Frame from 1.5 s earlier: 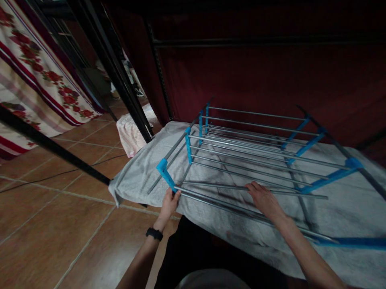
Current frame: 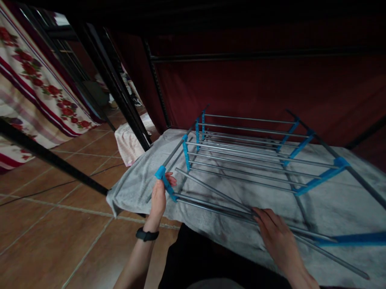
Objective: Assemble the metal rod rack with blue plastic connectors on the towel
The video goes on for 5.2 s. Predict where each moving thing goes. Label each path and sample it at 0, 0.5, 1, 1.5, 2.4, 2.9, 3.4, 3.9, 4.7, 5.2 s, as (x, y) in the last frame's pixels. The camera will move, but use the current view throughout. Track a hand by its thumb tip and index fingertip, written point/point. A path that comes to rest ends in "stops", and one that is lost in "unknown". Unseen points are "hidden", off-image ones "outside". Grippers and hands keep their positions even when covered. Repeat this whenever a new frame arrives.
metal rod rack with blue connectors: (237, 165) (236, 164) (236, 165) (236, 166) (237, 164) (236, 164) (237, 165) (251, 162) stops
silver metal rod: (242, 206) (240, 210) (241, 213) (240, 211) (239, 202) (240, 203) (240, 200) (244, 196) stops
left hand: (159, 180)/(171, 175) (158, 179)/(171, 183) (158, 179)/(171, 181) (158, 180)/(171, 179) (157, 179)/(167, 176) (158, 179)/(168, 177) (157, 180)/(168, 177) (181, 199)/(181, 189) (211, 192)/(217, 184) (210, 191)/(217, 183)
right hand: (257, 222)/(251, 210) (259, 226)/(251, 214) (259, 230)/(252, 217) (257, 223)/(248, 213) (261, 215)/(251, 203) (263, 217)/(252, 202) (261, 212)/(250, 199) (261, 205)/(250, 194) (266, 205)/(254, 194) (267, 203)/(255, 193)

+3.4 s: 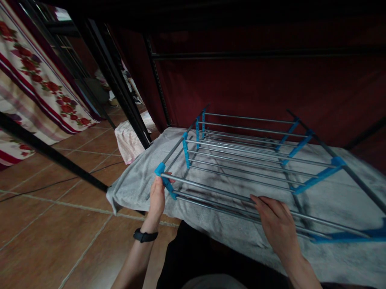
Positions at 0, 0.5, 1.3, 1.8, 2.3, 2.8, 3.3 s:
metal rod rack with blue connectors: (236, 163) (249, 160) stops
left hand: (157, 177)/(168, 175) (181, 195)/(180, 186) (210, 189)/(216, 181) stops
right hand: (259, 209)/(249, 196) (259, 202)/(248, 191) (263, 201)/(252, 191) stops

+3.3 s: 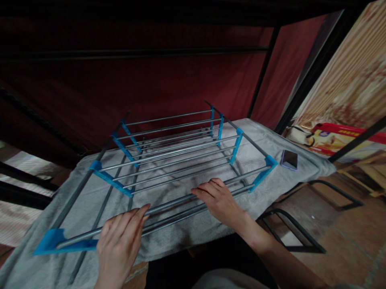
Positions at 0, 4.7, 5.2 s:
metal rod rack with blue connectors: (180, 163) (172, 167) (172, 167)
left hand: (145, 218)/(150, 206) (114, 232)/(127, 215) outside

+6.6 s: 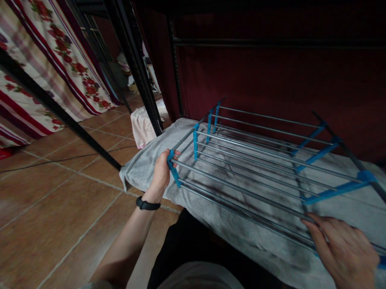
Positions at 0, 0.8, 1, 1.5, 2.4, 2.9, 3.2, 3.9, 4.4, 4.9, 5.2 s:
metal rod rack with blue connectors: (249, 160) (249, 160) (248, 160) (248, 160) (248, 161) (248, 160) (248, 159) (247, 159) (248, 159) (249, 161) (257, 162)

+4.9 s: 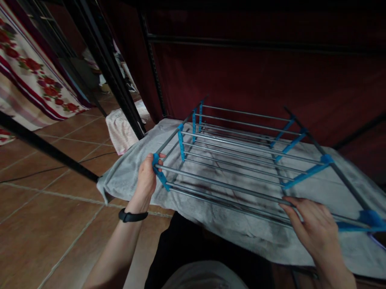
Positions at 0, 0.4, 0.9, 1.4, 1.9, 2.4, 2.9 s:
metal rod rack with blue connectors: (233, 157) (240, 157) (238, 156) (238, 156) (241, 155) (242, 157) (233, 155)
right hand: (283, 209)/(284, 202) (284, 207)/(282, 201) (285, 204)/(282, 199) (282, 203)/(280, 199) (284, 202)/(281, 200) (284, 204)/(282, 198) (292, 210)/(291, 202)

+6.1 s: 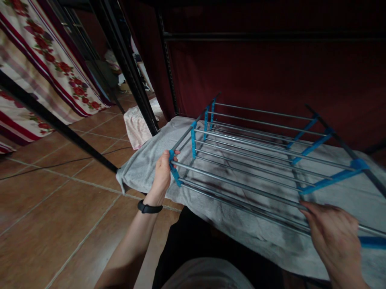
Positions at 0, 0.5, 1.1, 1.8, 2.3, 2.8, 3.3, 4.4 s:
left hand: (166, 150)/(179, 155) (167, 151)/(177, 159) (168, 151)/(179, 158) (167, 152)/(179, 158) (167, 152)/(179, 159) (169, 160)/(177, 164) (167, 176)/(166, 172) (167, 176)/(167, 172)
right hand: (302, 215)/(301, 206) (304, 216)/(302, 206) (305, 216)/(302, 207) (292, 214)/(292, 201) (286, 209)/(283, 197) stops

